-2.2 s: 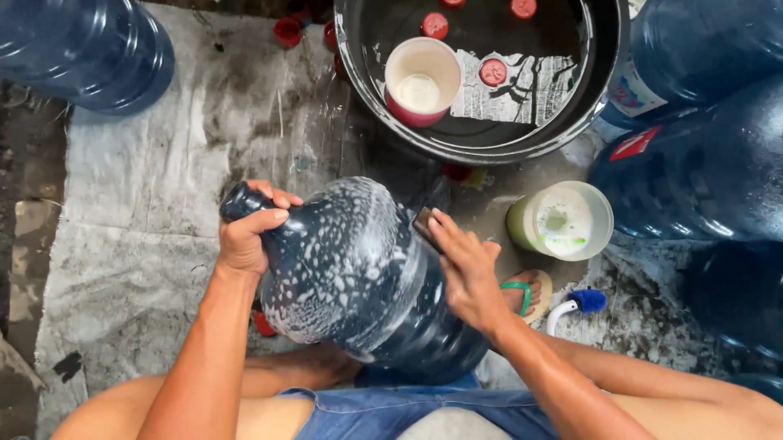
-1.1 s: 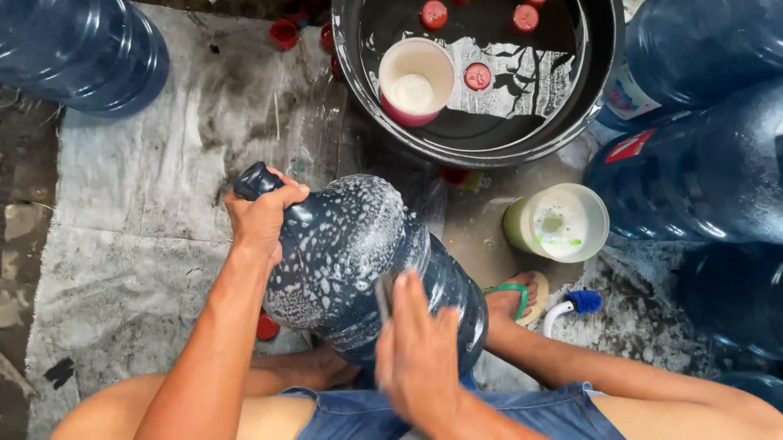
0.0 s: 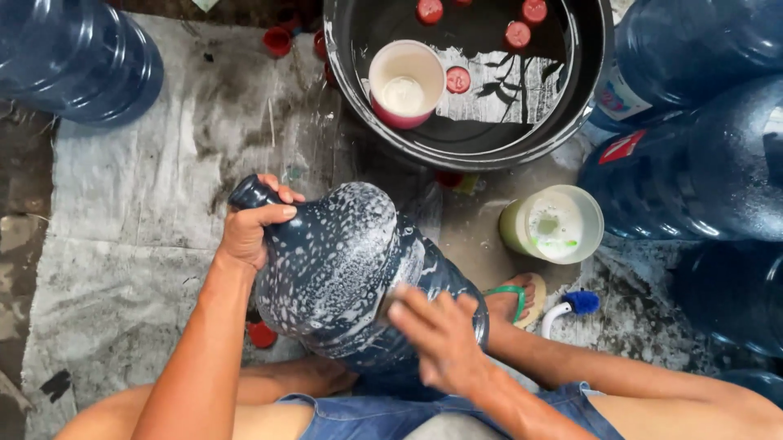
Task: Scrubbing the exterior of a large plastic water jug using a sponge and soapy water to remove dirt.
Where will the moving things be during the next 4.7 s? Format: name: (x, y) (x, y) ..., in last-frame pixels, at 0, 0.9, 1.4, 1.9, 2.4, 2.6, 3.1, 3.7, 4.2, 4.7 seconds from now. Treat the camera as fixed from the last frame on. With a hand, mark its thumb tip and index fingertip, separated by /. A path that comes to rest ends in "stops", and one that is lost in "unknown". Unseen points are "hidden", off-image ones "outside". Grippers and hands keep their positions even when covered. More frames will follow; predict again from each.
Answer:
dark scrubbing sponge: (391, 304) (418, 233) (410, 205) (426, 242) (390, 296) (418, 244) (412, 216) (397, 317) (392, 306) (411, 233)
left hand: (298, 215)/(278, 189) (312, 195)/(287, 184) (315, 201)/(293, 188) (300, 221)/(276, 192) (303, 183)/(275, 174) (300, 195)/(280, 187) (300, 206)/(283, 192) (288, 213)/(274, 196) (301, 181)/(274, 175) (294, 201)/(273, 194)
right hand: (419, 353)/(389, 310) (419, 247)/(427, 216) (412, 215)/(413, 199) (439, 271)/(431, 230) (404, 337)/(391, 296) (415, 277)/(424, 239) (424, 227)/(417, 204) (416, 358)/(404, 321) (405, 341)/(398, 300) (419, 249)/(422, 222)

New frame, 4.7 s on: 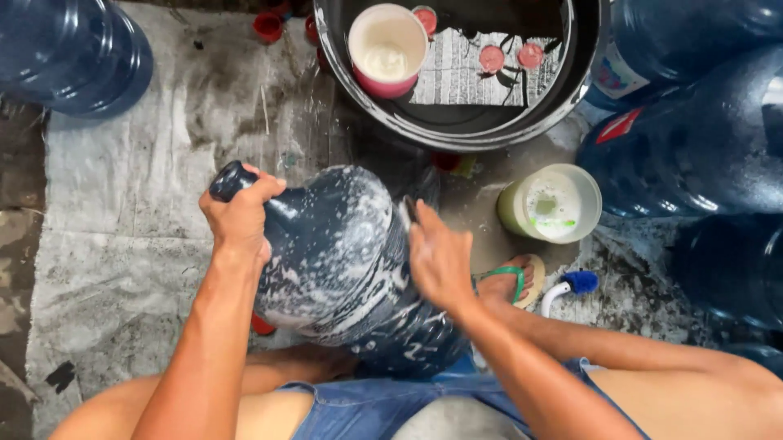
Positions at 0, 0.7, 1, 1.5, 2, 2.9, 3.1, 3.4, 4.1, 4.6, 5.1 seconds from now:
soapy blue water jug: (345, 262) (350, 254) (351, 256) (353, 256) (369, 274) (371, 253) (366, 260) (371, 235) (387, 252) (391, 260) (361, 229)
dark scrubbing sponge: (407, 214) (418, 232) (416, 248) (439, 224) (434, 223) (544, 195) (536, 206) (484, 226) (461, 204) (472, 231) (537, 200)
left hand: (289, 183)/(267, 177) (254, 189)/(219, 203) (255, 197)/(220, 217) (277, 221)/(244, 216) (302, 245)/(265, 242) (313, 251)/(278, 217) (301, 217)/(269, 212) (296, 227)/(267, 220) (316, 253)/(288, 244) (324, 257)/(292, 243) (257, 187)/(228, 180)
right hand: (416, 229)/(419, 203) (411, 258)/(423, 220) (407, 271)/(423, 235) (438, 247)/(449, 214) (446, 244)/(440, 209) (540, 212)/(547, 191) (534, 212)/(535, 200) (494, 254)/(497, 211) (472, 223)/(474, 185) (474, 267)/(473, 223) (537, 214)/(536, 200)

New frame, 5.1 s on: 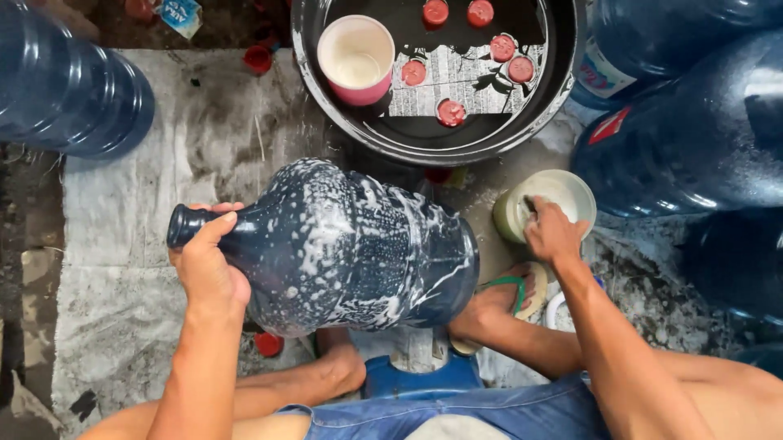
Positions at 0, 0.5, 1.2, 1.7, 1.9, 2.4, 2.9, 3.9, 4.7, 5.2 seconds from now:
soapy blue water jug: (343, 248) (336, 264) (328, 279) (333, 277) (336, 281) (345, 262) (338, 229) (335, 261) (346, 277) (363, 253)
dark scrubbing sponge: (530, 204) (384, 220) (393, 225) (371, 276) (378, 213) (465, 207) (526, 206) (404, 270) (503, 196) (536, 195)
left hand: (237, 216)/(210, 211) (259, 192)/(232, 187) (250, 212)/(231, 204) (256, 218)/(230, 206) (266, 222)/(239, 210) (264, 261)/(230, 231) (238, 200)/(204, 203) (246, 242)/(213, 221) (285, 266)/(256, 235) (263, 226)/(229, 228)
right hand: (530, 219)/(530, 204) (407, 251)/(385, 214) (403, 253)/(397, 217) (369, 307)/(371, 261) (386, 229)/(384, 203) (471, 225)/(470, 188) (529, 220)/(526, 204) (406, 299)/(405, 257) (513, 212)/(511, 178) (538, 213)/(533, 191)

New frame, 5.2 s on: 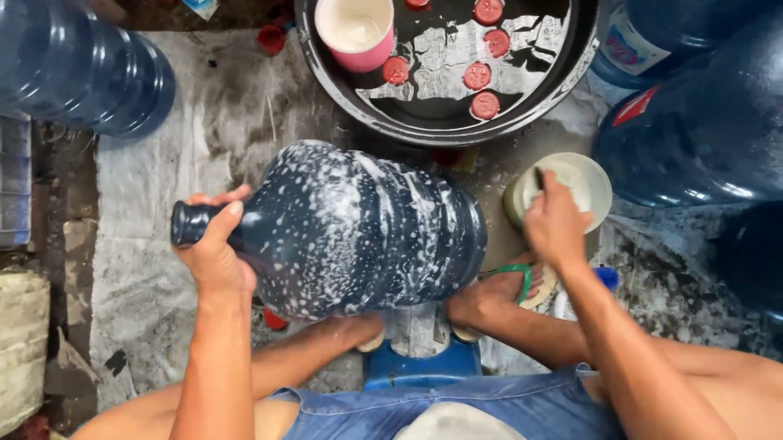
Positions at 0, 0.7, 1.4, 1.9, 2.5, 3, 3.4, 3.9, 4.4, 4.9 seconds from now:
soapy blue water jug: (347, 232) (334, 227) (337, 221) (341, 239) (337, 265) (342, 249) (340, 257) (337, 271) (349, 280) (344, 257)
dark scrubbing sponge: (540, 180) (414, 244) (411, 272) (430, 207) (415, 285) (437, 239) (427, 213) (418, 192) (442, 186) (545, 194)
left hand: (246, 202)/(213, 203) (226, 216)/(204, 221) (222, 205)/(208, 222) (239, 230)/(213, 239) (224, 249)/(197, 261) (244, 260)/(213, 252) (253, 269)/(214, 261) (265, 289)/(235, 274) (263, 299)/(241, 266) (255, 257)/(218, 246)
right hand: (541, 198)/(538, 175) (412, 277)/(419, 244) (403, 302)/(412, 273) (425, 234)/(437, 194) (411, 324)/(420, 281) (429, 270)/(441, 231) (422, 245)/(424, 203) (424, 208)/(423, 178) (458, 187)/(446, 173) (549, 205)/(552, 189)

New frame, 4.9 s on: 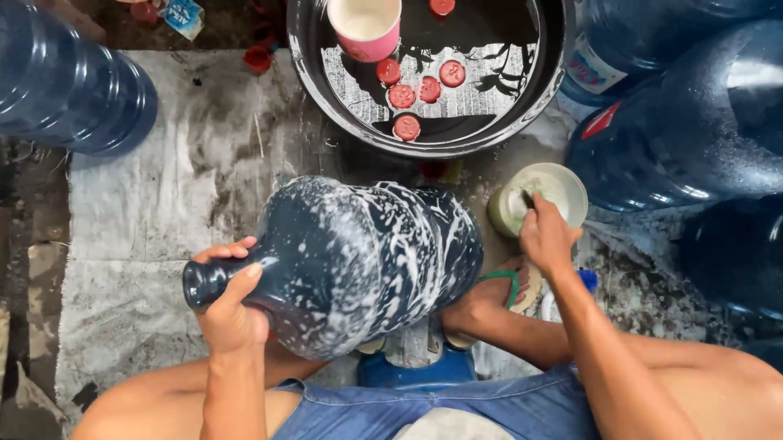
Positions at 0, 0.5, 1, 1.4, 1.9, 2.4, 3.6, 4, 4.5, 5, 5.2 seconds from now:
soapy blue water jug: (350, 263) (346, 269) (337, 260) (343, 272) (352, 288) (358, 294) (345, 262) (342, 259) (340, 251) (339, 262) (328, 254)
dark scrubbing sponge: (529, 200) (413, 196) (432, 257) (451, 218) (450, 232) (426, 220) (440, 255) (460, 271) (446, 262) (451, 266) (461, 224)
left hand: (263, 266)/(225, 256) (255, 252)/(219, 255) (220, 250)/(196, 251) (238, 260)/(213, 258) (261, 310)/(234, 292) (270, 313)/(242, 293) (239, 231)/(213, 236) (230, 249)/(215, 253) (229, 245)/(214, 250) (226, 257)/(210, 261) (213, 242)/(199, 252)
right hand: (533, 211)/(534, 196) (423, 211)/(416, 186) (435, 284)/(437, 248) (459, 230)/(457, 208) (457, 253)/(453, 222) (439, 231)/(425, 212) (452, 273)/(462, 236) (453, 301)/(471, 261) (440, 294)/(449, 255) (447, 293)/(455, 255) (463, 245)/(468, 213)

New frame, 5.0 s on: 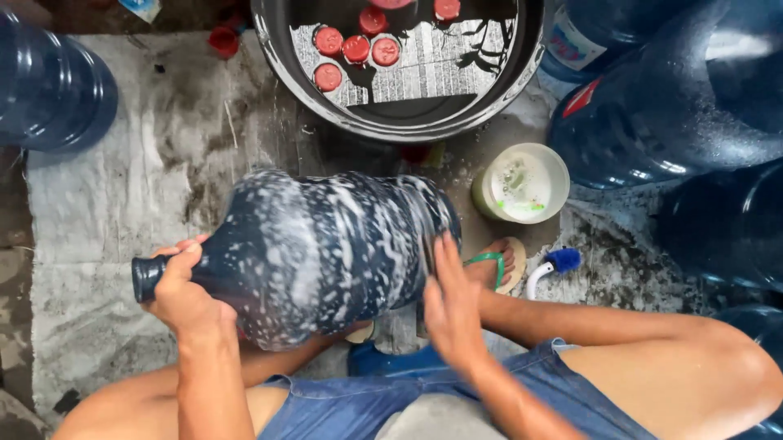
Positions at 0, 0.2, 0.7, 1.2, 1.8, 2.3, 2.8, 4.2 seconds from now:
soapy blue water jug: (318, 254) (306, 246) (315, 243) (320, 266) (318, 262) (329, 267) (313, 249) (343, 269)
dark scrubbing sponge: (433, 253) (442, 209) (505, 179) (414, 193) (407, 193) (401, 184) (421, 200) (492, 185)
left hand: (196, 254)/(178, 260) (180, 240)/(166, 252) (185, 263)/(166, 260) (205, 269)/(184, 272) (203, 265)/(181, 263) (216, 267)/(193, 264) (185, 256)/(187, 254) (130, 291)/(144, 283)
right hand: (430, 280)/(437, 241) (444, 231)/(449, 198) (507, 189)/(509, 189) (423, 210)/(416, 184) (414, 211)/(408, 182) (409, 200)/(402, 180) (423, 230)/(436, 195) (497, 183)/(481, 182)

